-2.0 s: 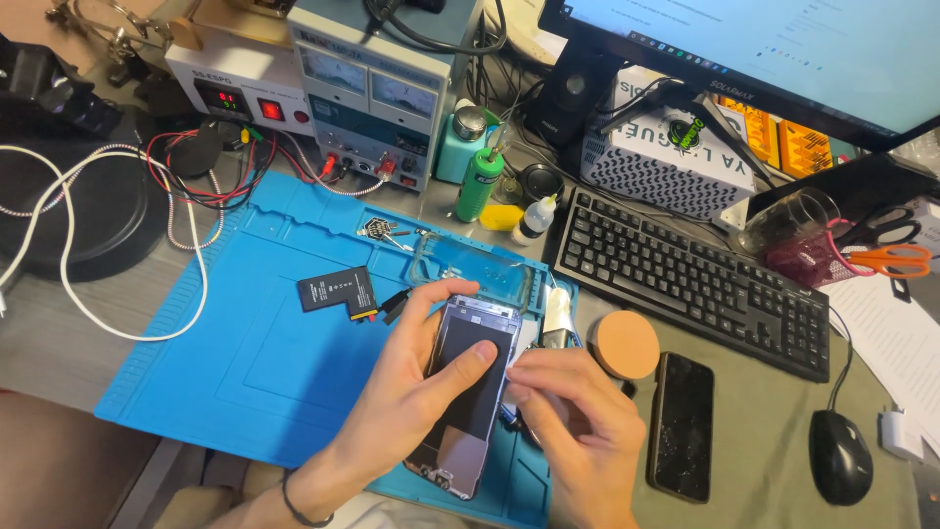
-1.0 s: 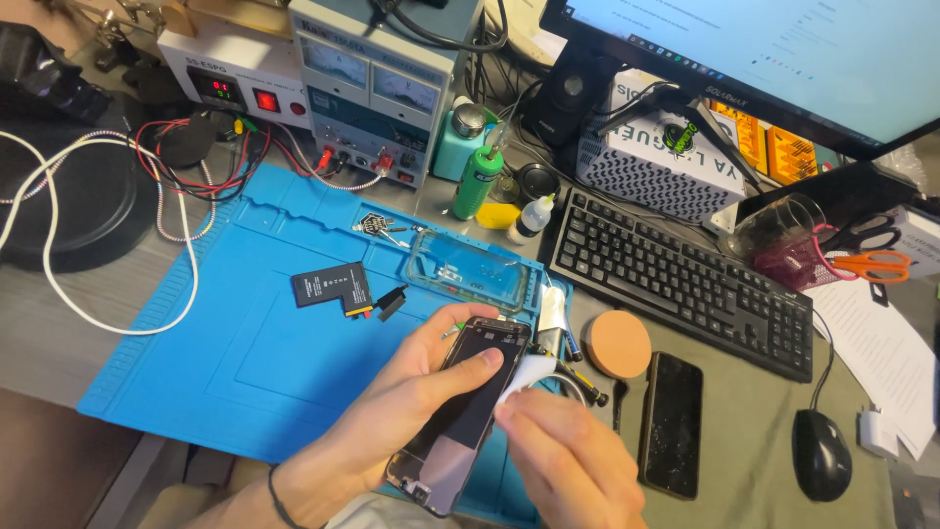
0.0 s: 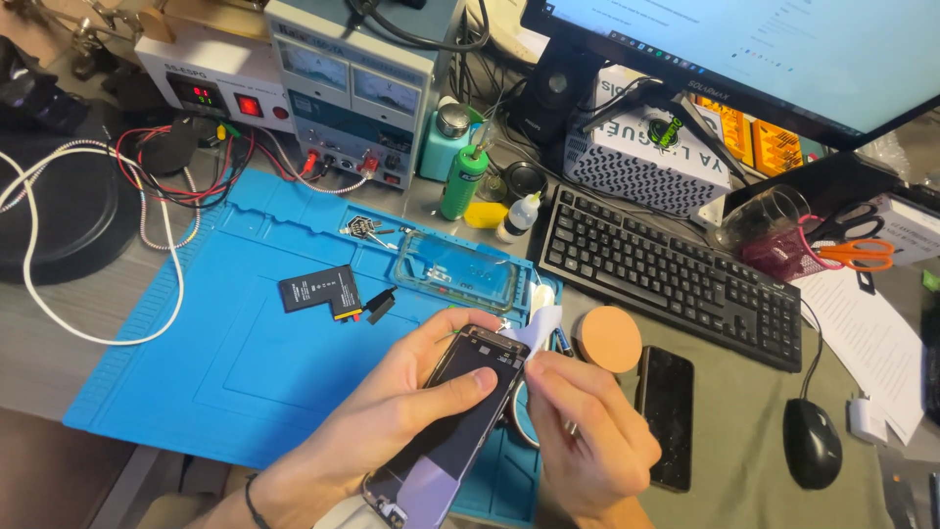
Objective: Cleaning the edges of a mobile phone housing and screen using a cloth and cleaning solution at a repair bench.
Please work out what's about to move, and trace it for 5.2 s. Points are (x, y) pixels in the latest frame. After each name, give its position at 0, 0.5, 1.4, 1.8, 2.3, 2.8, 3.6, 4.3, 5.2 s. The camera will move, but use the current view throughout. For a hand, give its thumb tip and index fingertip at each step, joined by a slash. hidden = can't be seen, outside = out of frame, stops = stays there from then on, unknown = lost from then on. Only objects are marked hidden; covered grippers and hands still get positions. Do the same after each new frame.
black phone screen assembly: (448, 426) (443, 407) (432, 386) (433, 401) (432, 406) (439, 405) (431, 407) (440, 412) (448, 423)
white cleaning cloth: (538, 331) (486, 402) (459, 388) (479, 395) (492, 347) (489, 357) (505, 405) (486, 447) (495, 422)
left hand: (494, 371)/(502, 329) (482, 347)/(491, 309) (466, 326)/(475, 299) (469, 336)/(479, 306) (474, 343)/(484, 310) (480, 341)/(488, 309) (470, 343)/(475, 293) (478, 346)/(494, 304) (486, 355)/(498, 314)
right hand: (530, 374)/(532, 371) (476, 460)/(463, 443) (464, 451)/(452, 434) (466, 450)/(448, 432) (481, 425)/(467, 417) (488, 416)/(476, 405) (534, 400)/(533, 386) (511, 437)/(519, 432) (477, 450)/(483, 435)

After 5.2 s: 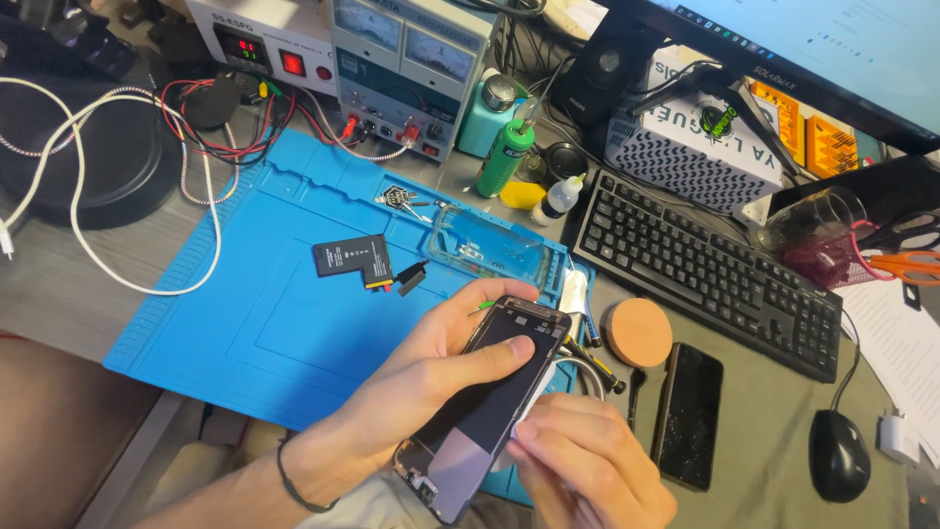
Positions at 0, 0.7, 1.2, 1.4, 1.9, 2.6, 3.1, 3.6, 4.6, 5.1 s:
black phone screen assembly: (482, 407) (495, 392) (415, 323) (413, 327) (420, 334) (381, 304) (388, 311) (393, 317) (413, 330) (454, 355)
white cleaning cloth: (532, 411) (546, 417) (463, 429) (453, 407) (453, 407) (453, 407) (453, 407) (453, 407) (447, 413) (535, 346)
small translucent dropper bottle: (560, 198) (560, 198) (560, 198) (560, 198) (561, 198) (513, 366) (512, 369) (557, 307) (561, 200) (561, 200)
left hand: (527, 342)/(538, 300) (533, 355)/(534, 281) (448, 294)/(438, 243) (444, 296)/(441, 248) (455, 305)/(447, 274) (409, 266)/(404, 225) (417, 274)/(413, 231) (425, 278)/(417, 238) (442, 299)/(442, 263) (475, 358)/(491, 312)
right hand: (512, 438)/(521, 423) (566, 387)/(569, 382) (478, 406)/(473, 406) (516, 357)/(530, 326) (550, 220)/(585, 185) (545, 363)/(530, 349) (534, 370)/(528, 363) (544, 330)/(553, 297) (458, 403)/(458, 381) (548, 357)/(548, 361)

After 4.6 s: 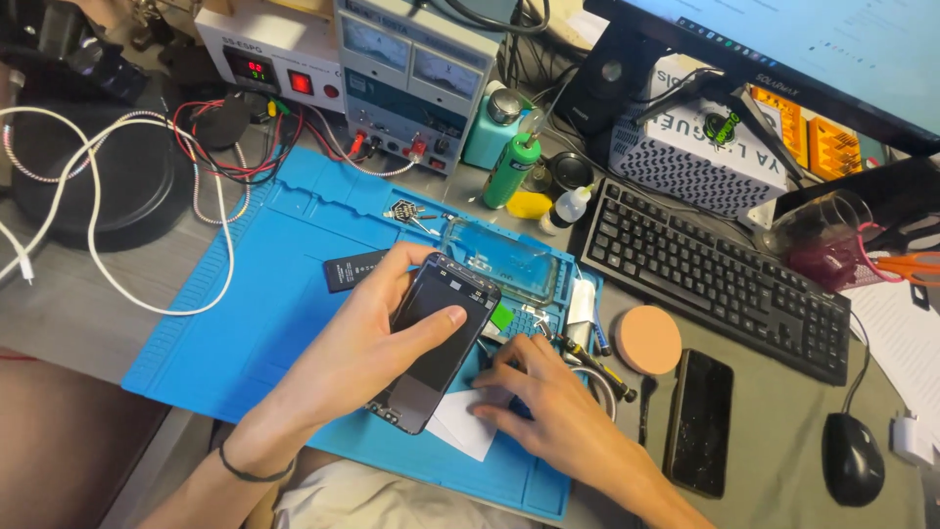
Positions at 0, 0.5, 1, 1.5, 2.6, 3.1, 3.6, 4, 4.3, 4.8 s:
black phone screen assembly: (432, 342) (473, 366) (503, 386) (499, 390) (513, 413) (524, 423) (524, 424) (532, 440) (544, 470) (529, 441)
white cleaning cloth: (464, 422) (552, 355) (559, 376) (559, 355) (557, 381) (561, 395) (582, 414) (578, 424) (566, 440) (603, 439)
left hand: (460, 311)/(457, 276) (494, 369)/(508, 323) (511, 404)/(535, 352) (508, 405)/(536, 346) (517, 435)/(556, 348) (520, 445)/(564, 355) (531, 442)/(565, 365) (539, 449)/(556, 427) (535, 446)/(568, 452) (540, 459)/(556, 423)
right hand: (474, 413)/(474, 390) (565, 366)/(564, 370) (572, 406)/(567, 399) (567, 402)/(557, 387) (556, 412)/(558, 402) (559, 403)/(558, 402) (564, 453)/(570, 400) (596, 462)/(608, 421) (610, 484)/(578, 458) (633, 448)/(612, 447)

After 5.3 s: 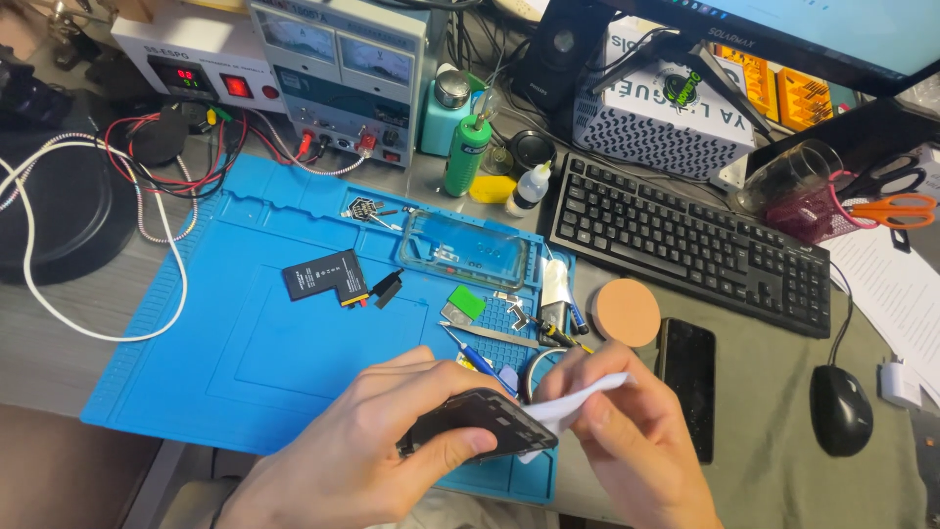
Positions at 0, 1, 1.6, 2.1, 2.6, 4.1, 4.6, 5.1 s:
black phone screen assembly: (477, 423) (478, 409) (476, 426) (476, 431) (483, 414) (419, 320) (418, 338) (394, 328)
white cleaning cloth: (566, 406) (590, 404) (573, 406) (567, 408) (546, 411) (516, 380) (512, 367) (509, 369)
left hand: (492, 443)/(508, 399) (489, 428)/(504, 389) (483, 441)/(501, 407) (486, 451)/(505, 413) (488, 427)/(501, 397) (437, 319)/(442, 319) (433, 324)/(439, 277) (407, 284)/(408, 268)
right hand: (594, 403)/(581, 403) (574, 403)/(581, 393) (586, 404)/(592, 397) (562, 407)/(589, 402) (547, 427)/(546, 422) (517, 377)/(535, 360) (520, 370)/(522, 360) (522, 367)/(534, 351)

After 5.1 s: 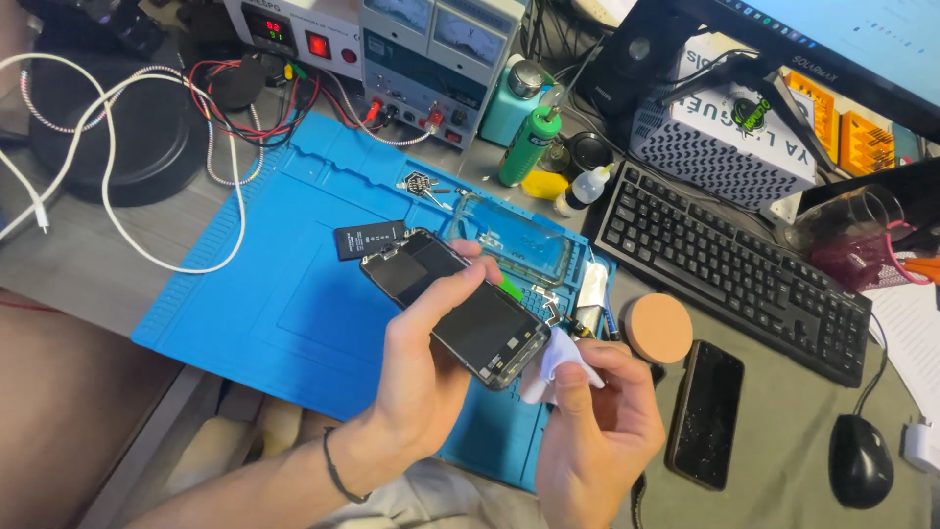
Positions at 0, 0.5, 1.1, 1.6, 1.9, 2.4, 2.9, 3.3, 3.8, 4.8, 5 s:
black phone screen assembly: (454, 307) (456, 301) (456, 305) (461, 304) (459, 303) (462, 305) (463, 304) (475, 316) (469, 307) (475, 321) (480, 331)
white cleaning cloth: (557, 366) (547, 338) (557, 301) (554, 320) (554, 314) (546, 337) (547, 340) (552, 280) (552, 348) (543, 410) (539, 415)
left hand: (474, 266)/(473, 251) (489, 263)/(466, 265) (497, 273)/(474, 271) (495, 270)/(474, 271) (493, 271)/(468, 265) (496, 271)/(476, 270) (496, 271)/(476, 259) (502, 284)/(493, 265) (468, 244)/(519, 240) (506, 289)/(510, 298) (511, 303)/(506, 311)
right hand: (572, 365)/(583, 353) (538, 357)/(552, 347) (548, 338)/(561, 338) (547, 348)/(555, 349) (546, 345)/(554, 343) (542, 353)/(548, 350) (543, 359)/(546, 355) (559, 331)/(561, 315) (563, 357)/(559, 337) (538, 417)/(536, 405) (542, 422)/(531, 409)

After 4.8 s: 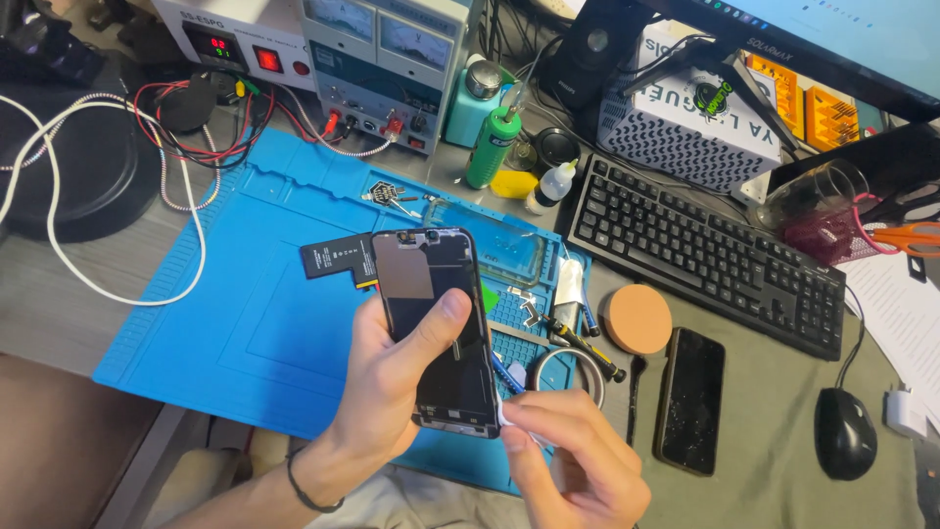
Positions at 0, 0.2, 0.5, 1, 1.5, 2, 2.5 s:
black phone screen assembly: (436, 332) (440, 342) (451, 358) (465, 365) (479, 361) (488, 358) (490, 370)
white cleaning cloth: (510, 417) (505, 423) (515, 414) (529, 411) (519, 393) (521, 397) (524, 406)
left hand: (463, 297)/(471, 305) (468, 311)/(467, 319) (488, 330)/(492, 330) (499, 339)/(507, 340) (512, 351)/(508, 342) (516, 350)/(528, 327) (518, 348)/(516, 344)
right hand: (505, 424)/(502, 413) (509, 429)/(496, 418) (515, 420)/(508, 413) (531, 395)/(519, 383) (522, 376)/(518, 384) (520, 377)/(531, 399) (528, 393)/(533, 408)

